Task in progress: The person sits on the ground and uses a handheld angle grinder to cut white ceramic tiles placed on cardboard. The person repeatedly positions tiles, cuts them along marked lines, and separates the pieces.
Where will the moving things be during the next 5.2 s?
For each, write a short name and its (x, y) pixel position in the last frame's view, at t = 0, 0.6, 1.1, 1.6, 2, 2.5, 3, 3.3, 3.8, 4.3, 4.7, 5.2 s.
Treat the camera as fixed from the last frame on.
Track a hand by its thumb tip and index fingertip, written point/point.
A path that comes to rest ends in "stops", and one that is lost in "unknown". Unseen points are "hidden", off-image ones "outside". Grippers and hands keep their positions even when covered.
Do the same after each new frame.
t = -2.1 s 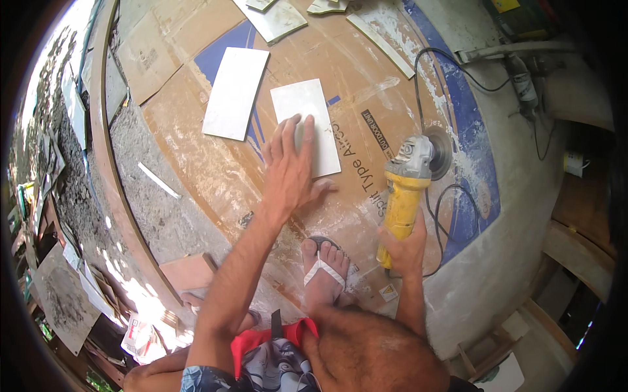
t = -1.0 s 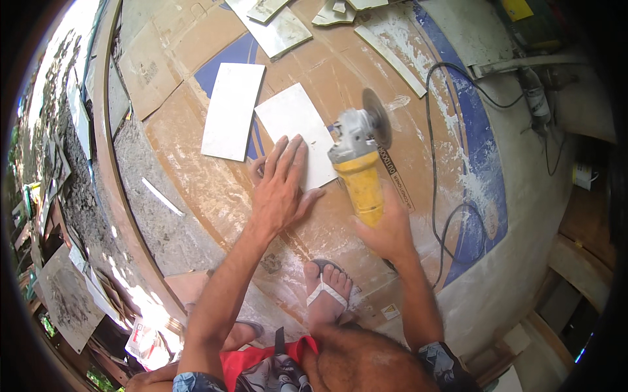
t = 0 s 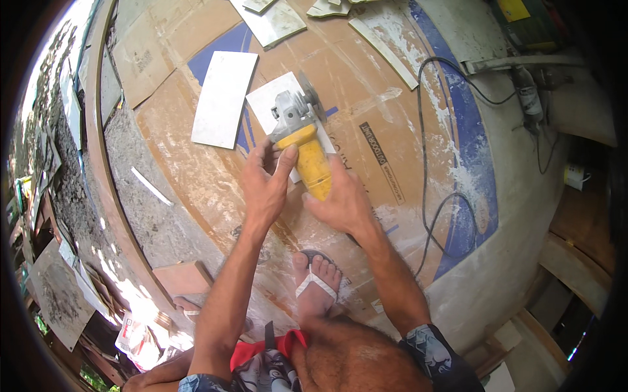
yellow angle grinder: (304, 146) (306, 150) (308, 152) (309, 153) (311, 155) (312, 159) (314, 162) (315, 164) (317, 167) (320, 172) (321, 174) (322, 178)
left hand: (291, 146)/(279, 137) (294, 153)/(278, 140) (292, 155)/(275, 145) (291, 156)/(276, 146) (293, 159)/(281, 147) (295, 162)/(283, 150) (296, 164)/(283, 152) (296, 167)/(283, 154) (299, 172)/(285, 156) (301, 176)/(288, 161) unknown
right hand: (307, 194)/(326, 163) (309, 197)/(327, 165) (312, 200)/(327, 168) (311, 200)/(329, 168) (313, 203)/(330, 173) (315, 206)/(332, 177) (317, 209)/(333, 180) (318, 211)/(334, 181) (320, 214)/(335, 186) (322, 217)/(337, 190) (323, 219)/(339, 193) (325, 222)/(340, 194)

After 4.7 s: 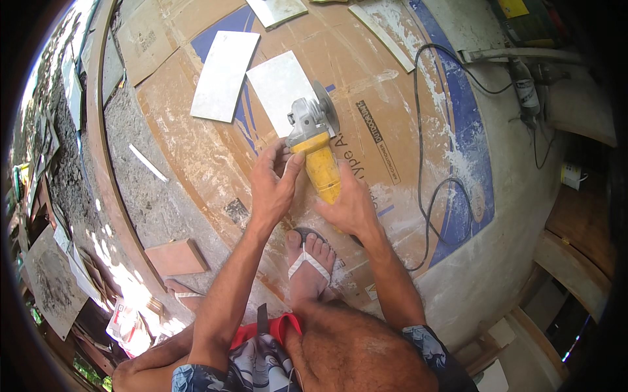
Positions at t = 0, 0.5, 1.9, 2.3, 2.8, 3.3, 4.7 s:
yellow angle grinder: (317, 152) (318, 155) (337, 189) (357, 187) (396, 127) (397, 126) (407, 119)
small white rectangular tile: (289, 102) (289, 102) (289, 102) (289, 102) (290, 98) (279, 113) (138, 315)
right hand: (318, 197)/(334, 171) (320, 199)/(335, 172) (327, 228)/(348, 204) (342, 223)/(365, 206) (372, 163)/(410, 147) (373, 153)/(416, 140) (376, 150)/(413, 137)

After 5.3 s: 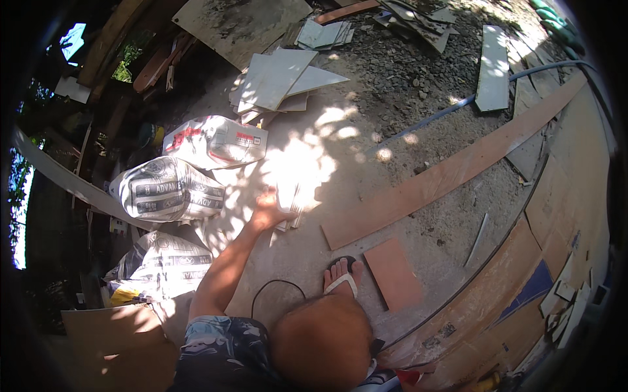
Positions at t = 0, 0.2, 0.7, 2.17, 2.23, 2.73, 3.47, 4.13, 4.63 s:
yellow angle grinder: (483, 384) hidden hidden (484, 370) (483, 370) (481, 373) (487, 370) (469, 355) (513, 310)
large white tile with marked lines and chipped corner: (274, 77) (274, 77) (255, 75) (485, 310) (482, 309) (493, 319) (491, 314) stops
left hand: (293, 216)/(276, 184) (294, 163)/(275, 148) (259, 105)/(260, 109) (538, 295)/(528, 288) (535, 301)/(526, 293) (444, 346)/(465, 350) (494, 359)/(487, 362) (477, 340)/(472, 355) (521, 309)/(515, 299)
right hand: (478, 356)/(486, 368) (486, 342)/(495, 354) (490, 331)/(499, 343) (466, 369)/(474, 383) (468, 368)/(475, 381) (465, 369)/(474, 383) (467, 381)/(479, 369) (439, 367)/(456, 357) (489, 324)/(500, 321)

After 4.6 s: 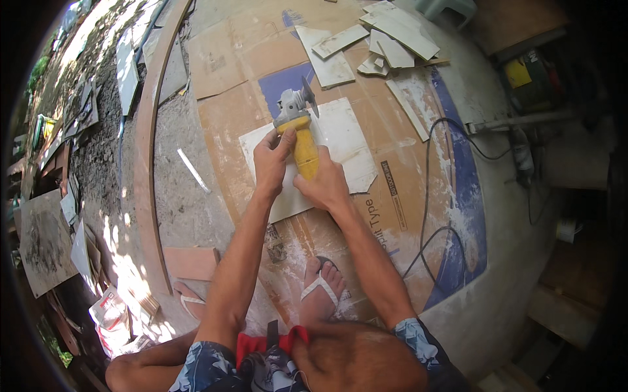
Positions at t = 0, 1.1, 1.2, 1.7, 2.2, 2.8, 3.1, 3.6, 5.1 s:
yellow angle grinder: (300, 135) (301, 132) (301, 131) (301, 131) (302, 131) (303, 134) (304, 136) (305, 138) (310, 151)
left hand: (290, 127)/(293, 128) (292, 124)/(292, 128) (292, 125)/(291, 127) (292, 125)/(292, 130) (293, 125)/(290, 131) (297, 129)/(290, 135) (297, 128)/(292, 133) (300, 132)/(291, 137) (304, 146)/(296, 149)
right hand: (298, 176)/(314, 154) (298, 170)/(316, 155) (298, 170)/(316, 155) (299, 171)/(317, 156) (299, 171)/(318, 155) (301, 174)/(320, 159) (302, 175)/(320, 160) (302, 178)/(321, 163) (309, 191)/(327, 175)

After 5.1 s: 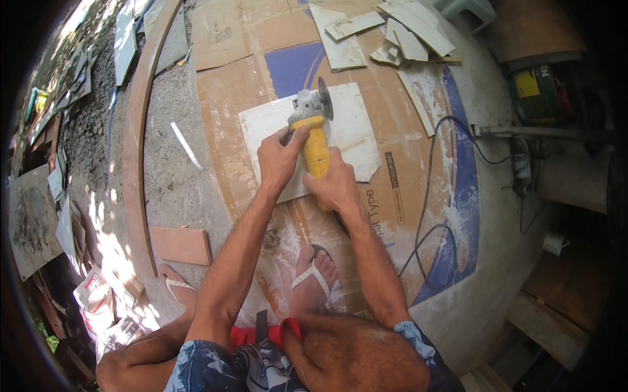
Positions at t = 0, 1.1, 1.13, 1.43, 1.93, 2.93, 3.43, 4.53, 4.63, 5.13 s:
yellow angle grinder: (312, 133) (315, 146) (315, 146) (315, 146) (318, 151) (319, 153) (320, 158) (322, 167) stops
left hand: (307, 127)/(296, 131) (309, 140)/(300, 141) (309, 140)/(300, 142) (310, 141)/(301, 141) (312, 147)/(301, 148) (312, 148)/(302, 147) (314, 153)/(302, 153) (317, 164)/(305, 163) (316, 165)/(304, 164) (317, 170)/(305, 168)
right hand: (308, 175)/(327, 160) (311, 188)/(329, 171) (311, 188)/(329, 172) (312, 188)/(330, 172) (315, 193)/(332, 177) (314, 195)/(331, 179) (316, 200)/(332, 183) (318, 209)/(335, 189) (318, 209)/(335, 189) (319, 213)/(334, 195)

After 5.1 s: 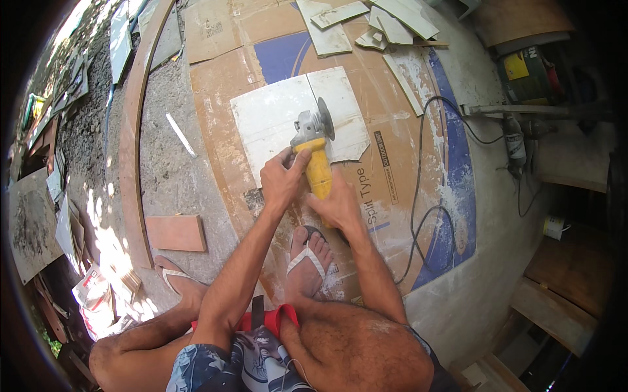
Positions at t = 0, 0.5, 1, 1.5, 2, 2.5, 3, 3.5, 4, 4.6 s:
yellow angle grinder: (314, 154) (316, 158) (318, 162) (319, 166) (321, 170) (322, 173) (321, 170) (321, 174) (323, 179) (326, 190)
left hand: (308, 150)/(297, 151) (309, 154)/(299, 156) (312, 158)/(300, 158) (313, 163)/(301, 163) (314, 167)/(302, 167) (315, 170)/(304, 170) (313, 168)/(302, 169) (315, 170)/(304, 170) (317, 176)/(301, 174) (319, 188)/(308, 184)
right hand: (311, 194)/(326, 176) (312, 200)/(328, 181) (314, 203)/(330, 185) (315, 208)/(332, 190) (317, 212)/(333, 194) (318, 215)/(334, 198) (318, 212)/(332, 192) (318, 214)/(333, 196) (318, 220)/(334, 200) (320, 230)/(337, 208)

